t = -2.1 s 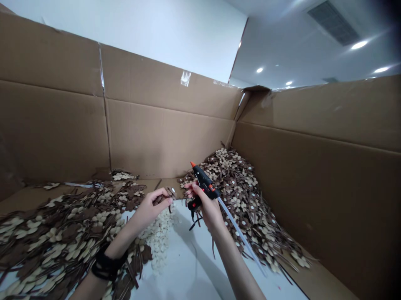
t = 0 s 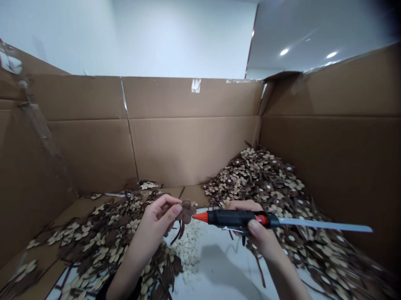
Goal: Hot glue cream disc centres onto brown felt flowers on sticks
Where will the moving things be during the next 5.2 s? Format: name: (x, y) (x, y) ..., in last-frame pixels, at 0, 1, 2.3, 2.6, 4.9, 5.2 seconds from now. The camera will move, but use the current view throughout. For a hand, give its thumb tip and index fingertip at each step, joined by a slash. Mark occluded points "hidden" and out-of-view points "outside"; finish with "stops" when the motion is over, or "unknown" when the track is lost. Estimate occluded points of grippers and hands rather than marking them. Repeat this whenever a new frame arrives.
black and orange hot glue gun: (237, 219) (214, 204) (238, 191) (225, 195) (234, 182) (246, 188)
brown felt flower on stick: (186, 212) (186, 211) (213, 192) (203, 197) hidden hidden
cream disc: hidden hidden (181, 222) (186, 204) hidden hidden
left hand: (183, 204)/(181, 208) (184, 200)/(182, 208) (179, 228)/(182, 223) (188, 200)/(182, 198) unknown
right hand: (245, 219)/(228, 213) (201, 211)/(197, 206) (222, 194)/(220, 195) (213, 200)/(211, 198) (217, 183)/(219, 186) (225, 189)/(224, 195)

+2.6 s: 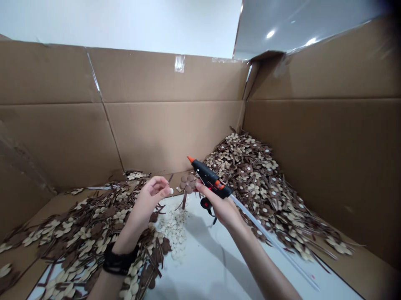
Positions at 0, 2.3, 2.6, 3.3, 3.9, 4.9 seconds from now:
black and orange hot glue gun: (209, 178) (216, 165) (227, 170) (211, 184) (197, 197) (198, 194)
right hand: (198, 184)/(196, 182) (200, 167)/(203, 170) (208, 172)/(208, 179) unknown

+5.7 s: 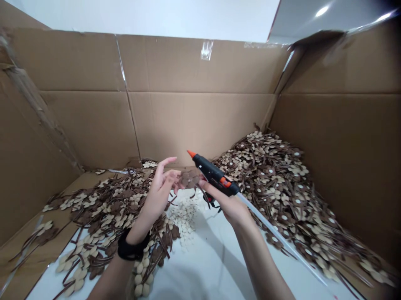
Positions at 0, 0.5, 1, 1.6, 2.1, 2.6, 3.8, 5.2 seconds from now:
black and orange hot glue gun: (214, 175) (252, 163) (229, 167) (212, 174) (207, 176) (196, 191) (223, 167) (223, 169)
brown felt flower on stick: (190, 178) (225, 158) (205, 164) (193, 175) (188, 178) (182, 205) hidden hidden
cream disc: hidden hidden (184, 180) (188, 180) (185, 179) (182, 206) hidden hidden
left hand: (178, 169)/(177, 161) (180, 207)/(178, 207) (185, 181)/(183, 184) (188, 179)/(181, 182) (185, 178)/(174, 175) (178, 185)/(181, 184) unknown
right hand: (200, 181)/(199, 179) (232, 164)/(234, 163) (214, 168)/(212, 168) (200, 178)/(201, 182) (195, 181)/(199, 186) (193, 199)/(194, 197) (212, 169)/(207, 168) (212, 172)/(208, 170)

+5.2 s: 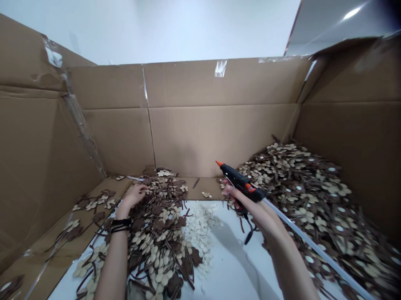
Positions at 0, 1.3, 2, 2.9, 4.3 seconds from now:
black and orange hot glue gun: (240, 182) (229, 203) (223, 204) (220, 191) (232, 185)
brown felt flower on stick: hidden (185, 194) (186, 203) (205, 203) (212, 187)
right hand: (228, 184)/(223, 183) (230, 201)/(219, 200) (225, 197)/(220, 206) (211, 201)/(214, 207) (221, 188)/(217, 188)

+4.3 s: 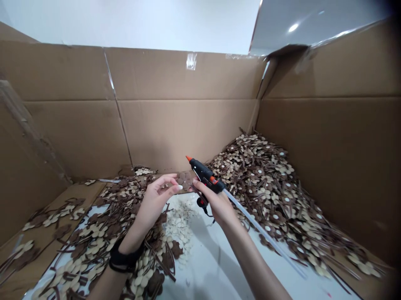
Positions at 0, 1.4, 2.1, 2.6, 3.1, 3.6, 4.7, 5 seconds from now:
black and orange hot glue gun: (205, 176) (236, 167) (204, 190) (207, 189) (213, 174) (208, 178) (239, 167) (231, 169)
brown felt flower on stick: hidden hidden (169, 185) (170, 186) (172, 182) (187, 182) (215, 168) (208, 171)
left hand: (180, 185)/(177, 188) (168, 216)/(164, 214) (167, 179)/(169, 179) (167, 179)/(168, 179) (167, 177)/(167, 177) (164, 176)/(169, 173) (171, 207)/(173, 204) (172, 207)/(174, 208)
right hand: (194, 179)/(192, 180) (229, 158)/(224, 160) (212, 181)/(199, 199) (214, 179)/(202, 193) (205, 178)/(198, 180) (196, 183)/(194, 184) (223, 170)/(223, 171) (217, 173)/(213, 174)

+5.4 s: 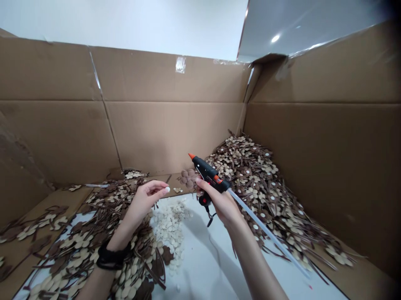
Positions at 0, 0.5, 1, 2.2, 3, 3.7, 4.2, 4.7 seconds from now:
black and orange hot glue gun: (210, 174) (195, 182) (196, 181) (251, 151) (238, 171) (222, 181) (207, 213) (203, 214)
brown felt flower on stick: (189, 178) (181, 194) (182, 193) hidden hidden hidden hidden hidden
cream disc: (167, 189) (174, 191) (177, 191) hidden hidden hidden hidden hidden
brown felt flower on stick: hidden hidden hidden hidden hidden hidden (145, 223) (149, 235)
left hand: (168, 189)/(167, 187) (169, 195)/(172, 195) (172, 196)/(179, 193) unknown
right hand: (196, 179)/(197, 185) (185, 188)/(185, 198) (185, 187)/(184, 195) (229, 158)/(223, 167) (214, 173)/(214, 173) (224, 179)/(203, 190) (218, 212)/(198, 223) (212, 214)/(201, 225)

